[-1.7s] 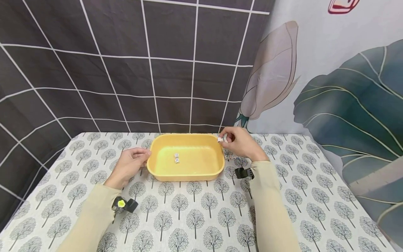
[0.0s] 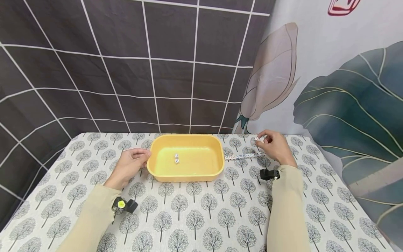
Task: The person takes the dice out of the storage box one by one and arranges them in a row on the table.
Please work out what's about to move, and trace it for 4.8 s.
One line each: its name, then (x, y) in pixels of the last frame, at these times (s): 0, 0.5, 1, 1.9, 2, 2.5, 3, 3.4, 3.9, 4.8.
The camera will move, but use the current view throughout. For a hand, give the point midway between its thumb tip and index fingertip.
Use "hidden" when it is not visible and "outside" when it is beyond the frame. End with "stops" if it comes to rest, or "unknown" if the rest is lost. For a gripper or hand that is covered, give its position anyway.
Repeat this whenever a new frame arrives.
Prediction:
small white die: (257, 139) (264, 143) (268, 148) (267, 152) (267, 152) hidden hidden hidden (267, 153) (267, 153)
right hand: (260, 141) (268, 144) (271, 150) (272, 154) (272, 154) (266, 145) (255, 140) (243, 138) (229, 139) (201, 147)

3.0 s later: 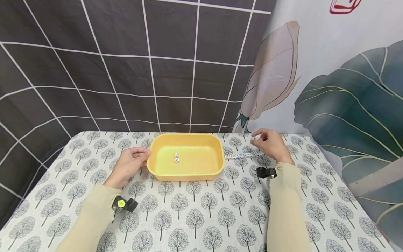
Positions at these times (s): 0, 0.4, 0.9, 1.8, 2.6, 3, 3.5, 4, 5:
small white die: (176, 155) (176, 155) (176, 155) (176, 155) (176, 155) (176, 155) (181, 159) (182, 161) (197, 148)
right hand: (255, 139) (243, 138) (229, 138) (201, 147) (182, 156) (180, 158) (183, 162) (183, 163) (200, 150)

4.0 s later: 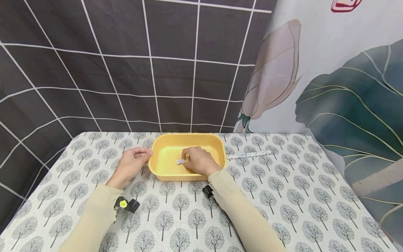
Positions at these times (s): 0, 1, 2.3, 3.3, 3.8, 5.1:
small white die: (183, 161) (198, 148) (233, 138) (256, 137) (268, 140) (273, 150)
right hand: (184, 163) (201, 150) (236, 140) (259, 139) (271, 141) (277, 151)

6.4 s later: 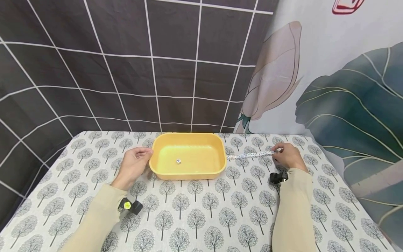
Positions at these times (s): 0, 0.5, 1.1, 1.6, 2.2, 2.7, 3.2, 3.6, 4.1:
right hand: (277, 154) (274, 149) (260, 138) (243, 136) (223, 139) (209, 147) (196, 154) (187, 160) (185, 162)

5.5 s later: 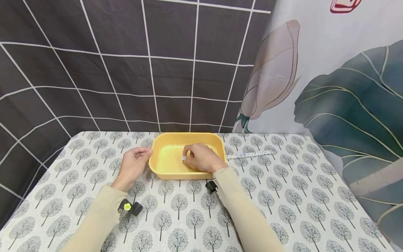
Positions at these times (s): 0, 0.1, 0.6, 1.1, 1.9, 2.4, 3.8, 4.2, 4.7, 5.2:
small white die: (184, 158) (186, 157) (194, 151) (206, 146) (224, 138) (238, 138) (269, 142) (275, 146) (277, 150) (275, 152)
right hand: (186, 161) (187, 160) (197, 153) (208, 149) (227, 141) (241, 140) (273, 142) (278, 147) (281, 153) (279, 153)

